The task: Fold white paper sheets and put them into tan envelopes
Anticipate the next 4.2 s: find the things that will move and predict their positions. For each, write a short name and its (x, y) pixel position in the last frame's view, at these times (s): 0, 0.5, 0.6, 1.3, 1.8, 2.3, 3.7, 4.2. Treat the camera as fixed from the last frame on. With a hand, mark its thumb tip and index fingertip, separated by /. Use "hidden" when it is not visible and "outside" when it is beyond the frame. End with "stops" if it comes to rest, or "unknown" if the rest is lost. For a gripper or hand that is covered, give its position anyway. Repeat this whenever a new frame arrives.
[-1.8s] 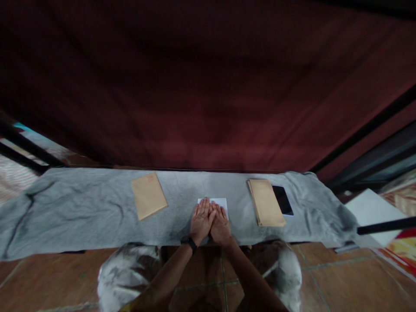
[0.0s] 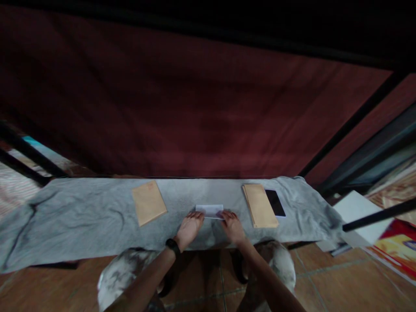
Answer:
single tan envelope: (149, 202) (149, 202) (149, 202) (149, 202) (149, 202) (149, 201) (191, 222) (190, 222)
left hand: (200, 219)/(206, 217) (198, 207)/(202, 201) (200, 210)/(203, 203) (204, 218)/(204, 208) (196, 221)/(198, 209) (154, 220)/(160, 213) (199, 240)/(206, 210) (200, 236)/(205, 210)

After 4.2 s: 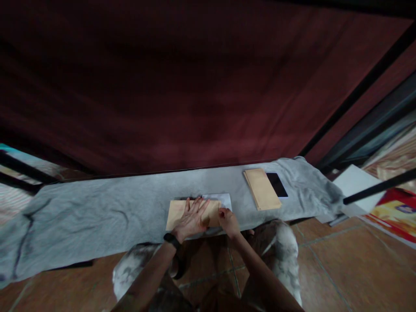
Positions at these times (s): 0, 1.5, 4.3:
left hand: (205, 226)/(208, 201) (200, 233)/(205, 202) (194, 228)/(196, 197)
right hand: (219, 213)/(216, 214) (212, 206)/(209, 211) unknown

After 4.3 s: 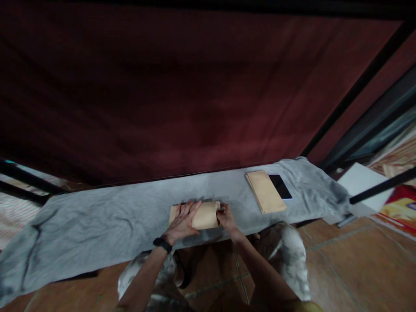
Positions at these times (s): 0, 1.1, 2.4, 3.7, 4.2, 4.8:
single tan envelope: (194, 216) (210, 202) (209, 204) (209, 202) (210, 195) (214, 199)
left hand: (199, 233)/(199, 202) (211, 230)/(216, 213) (218, 194)/(217, 185) (208, 223)/(203, 211) (210, 209)/(204, 201) (209, 220)/(209, 207)

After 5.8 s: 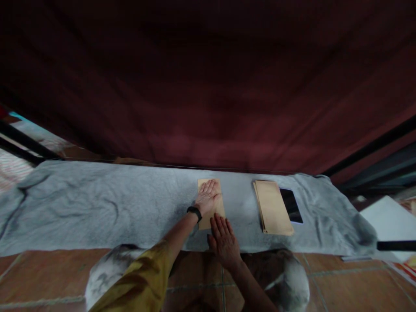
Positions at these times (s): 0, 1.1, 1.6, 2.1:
left hand: (218, 195)/(219, 183) (211, 244)/(215, 227) (203, 228)/(206, 219) (214, 215)/(209, 214)
right hand: (211, 237)/(212, 220) (214, 203)/(216, 192) (217, 240)/(220, 223) (228, 234)/(229, 219)

